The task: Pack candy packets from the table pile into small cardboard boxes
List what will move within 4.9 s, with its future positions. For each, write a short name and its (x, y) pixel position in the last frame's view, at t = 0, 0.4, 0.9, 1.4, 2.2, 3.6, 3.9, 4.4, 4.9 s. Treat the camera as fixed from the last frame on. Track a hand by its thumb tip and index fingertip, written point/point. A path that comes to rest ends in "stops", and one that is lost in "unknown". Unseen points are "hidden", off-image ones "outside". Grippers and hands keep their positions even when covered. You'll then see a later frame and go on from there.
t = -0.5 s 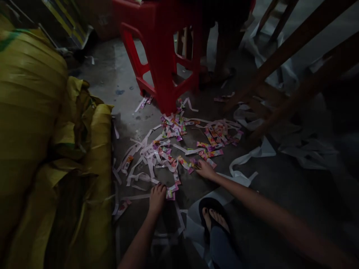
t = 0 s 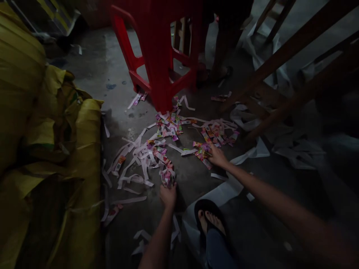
bunch of colorful candy packets: (168, 176) (157, 217) (163, 158) (176, 140) (205, 153) (188, 156) (185, 163) (183, 147) (167, 162)
bunch of colorful candy packets: (203, 152) (210, 163) (202, 163) (215, 134) (219, 160) hidden (199, 134) (238, 142) (206, 171)
left hand: (173, 183)/(167, 187) (146, 219)/(152, 216) (157, 162)/(161, 160) (178, 147)/(178, 145) (202, 152)/(203, 151) (184, 162)/(183, 157) (179, 171)/(178, 168) (177, 151)/(180, 142) (166, 167)/(167, 161)
right hand: (207, 159)/(204, 153) (218, 165)/(210, 160) (204, 170)/(207, 165) (212, 141)/(217, 138) (222, 159)/(215, 160) unknown

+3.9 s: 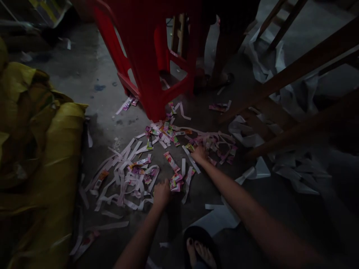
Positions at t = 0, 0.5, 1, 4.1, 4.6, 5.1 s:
bunch of colorful candy packets: (176, 182) (174, 163) (154, 181) hidden hidden hidden
bunch of colorful candy packets: (194, 147) (236, 164) (198, 198) hidden hidden hidden
left hand: (168, 191)/(167, 186) (166, 169)/(171, 156) (152, 189)/(155, 180) unknown
right hand: (191, 153)/(195, 147) (230, 160)/(229, 160) (203, 207)/(200, 198) unknown

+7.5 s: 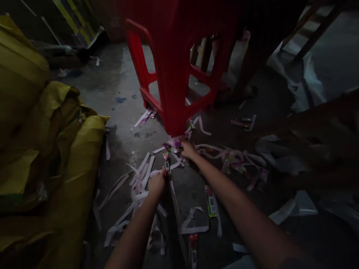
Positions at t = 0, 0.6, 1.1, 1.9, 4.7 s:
small bunch of candy packets: (166, 166) (163, 196) (152, 205) (187, 210) (177, 187)
small bunch of candy packets: hidden (209, 173) (221, 183) (214, 203) (287, 220)
left hand: (165, 177)/(166, 170) (158, 200)/(160, 196) (153, 207)/(153, 201) (183, 213)/(185, 210) (186, 196)/(182, 191)

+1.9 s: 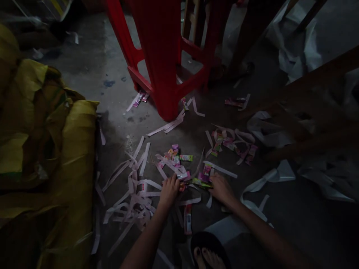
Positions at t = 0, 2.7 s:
small bunch of candy packets: (182, 183) (170, 162)
small bunch of candy packets: (206, 176) (265, 182)
left hand: (178, 186)/(180, 184) (178, 169)/(174, 165)
right hand: (211, 188)/(207, 184) (253, 190)/(255, 190)

